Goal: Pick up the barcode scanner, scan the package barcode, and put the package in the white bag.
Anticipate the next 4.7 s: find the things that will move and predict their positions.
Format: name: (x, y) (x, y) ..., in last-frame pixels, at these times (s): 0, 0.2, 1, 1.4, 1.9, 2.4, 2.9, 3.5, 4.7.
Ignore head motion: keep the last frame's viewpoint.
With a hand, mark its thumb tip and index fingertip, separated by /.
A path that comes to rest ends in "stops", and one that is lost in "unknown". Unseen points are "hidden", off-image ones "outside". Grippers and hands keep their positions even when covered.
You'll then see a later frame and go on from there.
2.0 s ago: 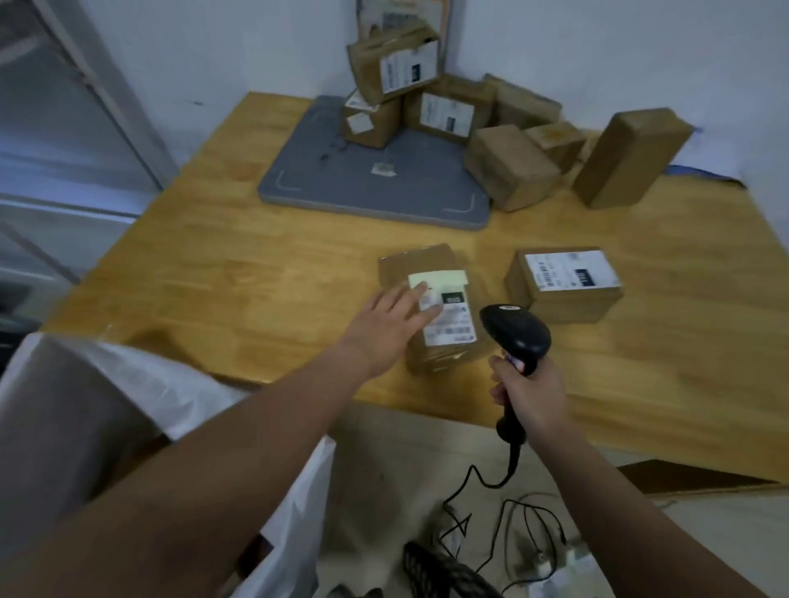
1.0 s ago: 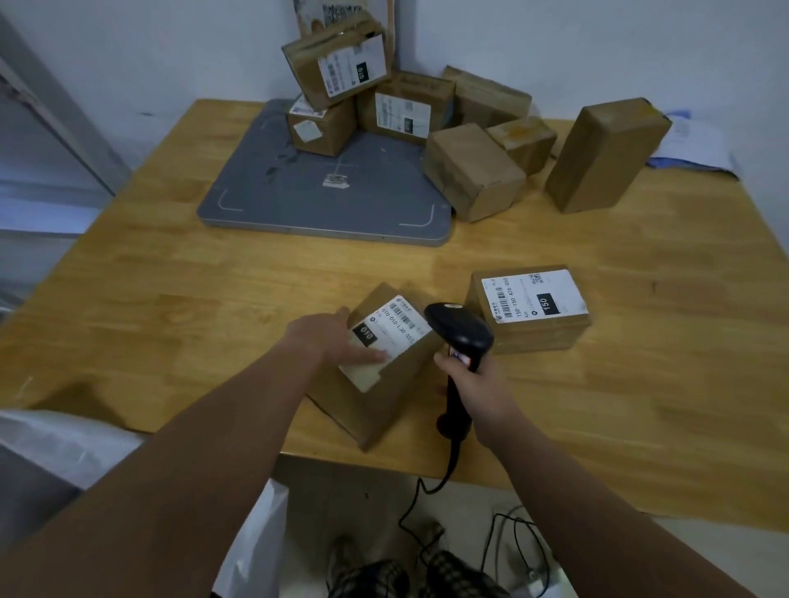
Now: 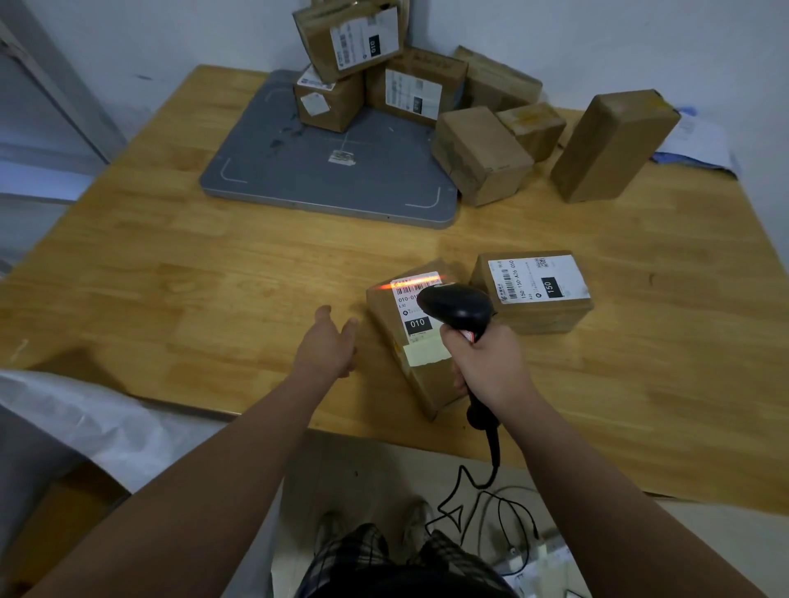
black barcode scanner: (459, 311) (459, 311) (493, 320) (487, 320) (487, 323) (347, 343) (225, 496) (235, 512) (252, 486)
cardboard box with 010 label and pale yellow note: (419, 335) (419, 335) (423, 280) (415, 277) (416, 279) (269, 310) (12, 572) (124, 578) (116, 593)
left hand: (352, 318)/(325, 305) (360, 317)/(333, 305) (393, 246)/(380, 223) (383, 245)/(366, 222) (384, 246)/(367, 223) (237, 316)/(211, 300) outside outside (130, 505)/(120, 473)
right hand: (445, 327)/(449, 354) (444, 328)/(448, 354) (470, 349)/(476, 367) (467, 347)/(473, 375) (465, 346)/(472, 375) (325, 373)/(342, 405) (204, 541)/(214, 539) (232, 558)/(219, 568) (234, 522)/(240, 531)

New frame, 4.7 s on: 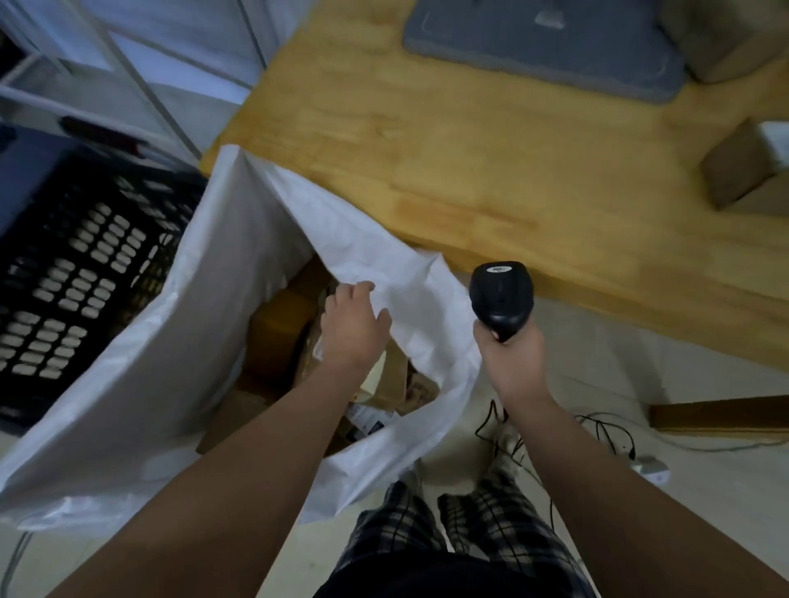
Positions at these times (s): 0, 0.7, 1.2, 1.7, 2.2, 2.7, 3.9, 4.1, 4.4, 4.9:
black barcode scanner: (502, 300) outside outside outside outside outside outside (708, 165) (480, 267) (419, 341)
cardboard box with 150 label: (751, 166) (751, 166) (726, 197) (678, 197) (695, 148) (692, 139) (697, 126) (596, 153) (395, 265) (389, 390)
left hand: (383, 304)/(367, 280) (766, 168)/(733, 131) (745, 185)/(782, 117) (755, 140)/(693, 133) (761, 75)/(757, 56) (748, 77)/(740, 52) (744, 87)/(669, 80) (613, 147)/(548, 133) (390, 289)/(332, 275) (380, 410)/(385, 358)
right hand: (480, 328)/(489, 334) outside outside outside outside outside outside (672, 193)/(680, 205) (455, 302)/(466, 308) (412, 365)/(418, 358)

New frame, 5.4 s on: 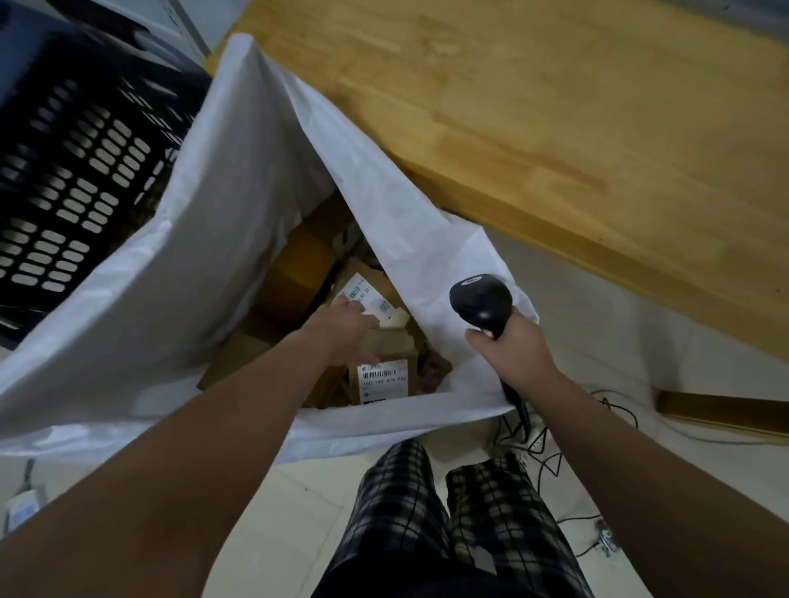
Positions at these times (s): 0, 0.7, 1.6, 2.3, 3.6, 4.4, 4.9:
black barcode scanner: (482, 305) outside outside outside outside outside outside
left hand: (379, 354)/(378, 319) (660, 181)/(645, 162) outside outside outside outside outside
right hand: (472, 331)/(488, 333) (771, 203)/(785, 218) outside outside outside outside outside

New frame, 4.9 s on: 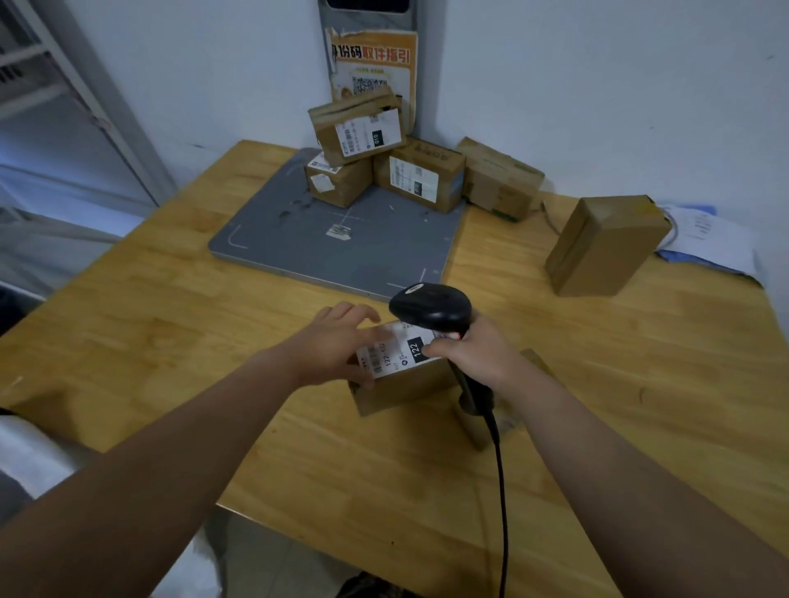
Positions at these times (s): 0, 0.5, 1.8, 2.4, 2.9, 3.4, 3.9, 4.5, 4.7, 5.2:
black barcode scanner: (435, 312) (422, 346) (433, 349) (429, 353) (426, 356) (461, 369) (469, 375) (458, 356) (459, 355) (441, 366)
cardboard box with 122 label: (402, 366) (383, 358) (402, 366) (398, 366) (401, 365) (413, 365) (421, 356) (385, 327) (383, 325) (369, 351)
left hand: (377, 375)/(398, 321) (346, 343)/(354, 303) (359, 326)/(366, 306) (367, 317)/(369, 312) (383, 319)/(371, 315) (386, 330)/(383, 321) (411, 321)/(396, 307) (372, 291)/(352, 276) (372, 290)/(352, 276) (362, 307)/(329, 299)
right hand: (419, 348)/(428, 318) (419, 381)/(427, 343) (428, 378)/(440, 394) (422, 381)/(434, 391) (420, 386)/(434, 394) (441, 397)/(445, 405) (448, 403)/(450, 409) (441, 380)/(449, 401) (443, 382)/(451, 403) (423, 394)/(433, 411)

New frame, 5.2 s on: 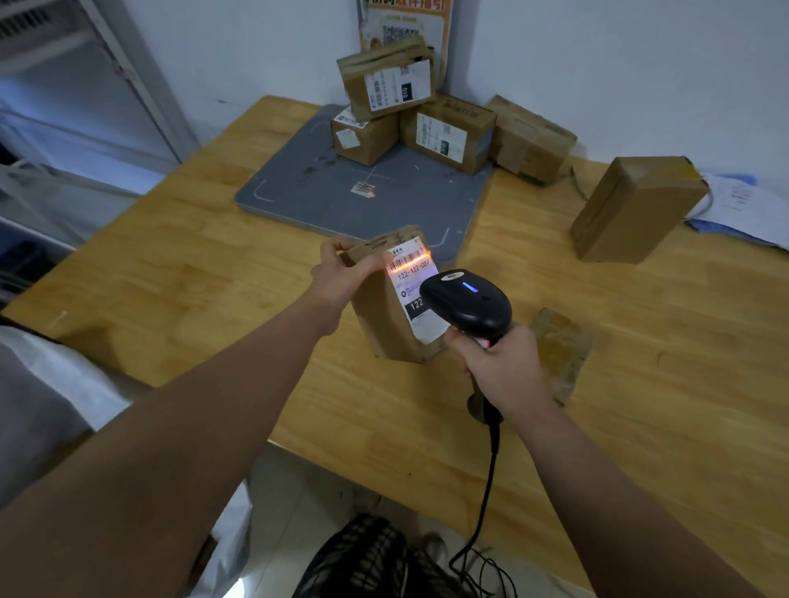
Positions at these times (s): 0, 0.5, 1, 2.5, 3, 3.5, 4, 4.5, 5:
black barcode scanner: (469, 307) (288, 390) (90, 495) (562, 391) (664, 407) (551, 370) (526, 359) (502, 362) (474, 346)
cardboard box with 122 label: (397, 295) (205, 386) (9, 532) hidden hidden hidden hidden hidden hidden
small box with yellow tape: (555, 354) (555, 354) (555, 354) (555, 354) (523, 340) (455, 350) (458, 363) (437, 390) (414, 322)
left hand: (393, 250)/(358, 245) (153, 367)/(123, 347) (36, 537)/outside (460, 377)/(447, 335) (553, 373)/(519, 318) (398, 372)/(456, 338) (438, 337)/(430, 328) (441, 366)/(422, 349) (411, 335)/(388, 304)
right hand: (449, 333)/(458, 349) (253, 423)/(253, 413) (80, 530)/(72, 524) (530, 408)/(536, 411) (626, 414)/(628, 414) (526, 385)/(537, 376) (503, 378)/(506, 378) (472, 372)/(478, 374) (441, 357)/(443, 362)

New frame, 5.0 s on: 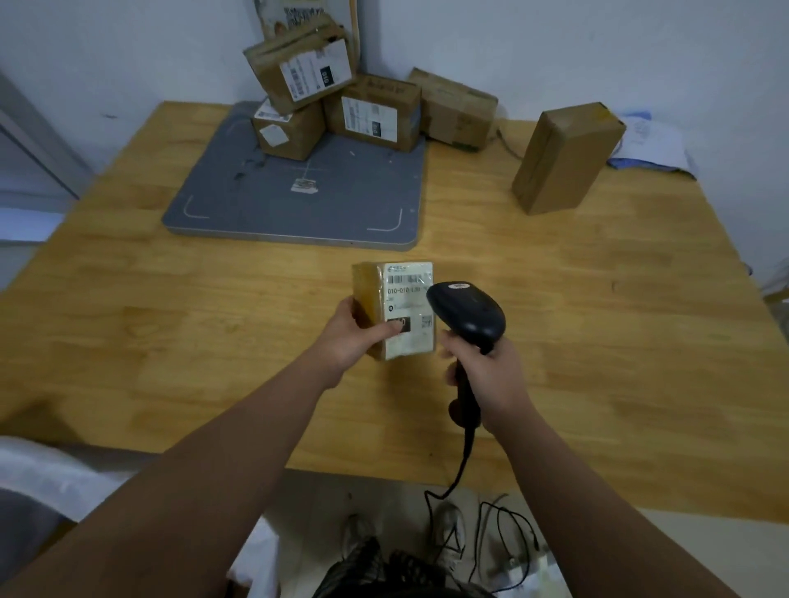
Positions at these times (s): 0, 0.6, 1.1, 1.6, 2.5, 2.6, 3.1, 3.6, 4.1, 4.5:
black barcode scanner: (469, 317) (435, 309) (435, 311) (441, 309) (222, 500) (221, 520) (192, 519) (206, 483) (417, 337) (638, 216)
small box with yellow tape: (394, 308) (369, 300) (365, 294) (368, 291) outside outside outside outside hidden hidden
left hand: (401, 322)/(366, 297) (383, 314)/(349, 295) (377, 308)/(343, 291) (381, 304)/(346, 288) outside/(0, 569) outside outside/(26, 563) (76, 546)/(65, 524) (272, 365)/(268, 344) (507, 239)/(495, 224)
right hand: (440, 335)/(442, 339) (415, 338)/(426, 363) (414, 340)/(424, 362) (420, 339)/(430, 359) (201, 548)/(210, 532) (204, 568)/(217, 527) (193, 559)/(174, 570) (203, 523)/(200, 505) (408, 375)/(410, 375) (622, 253)/(639, 256)

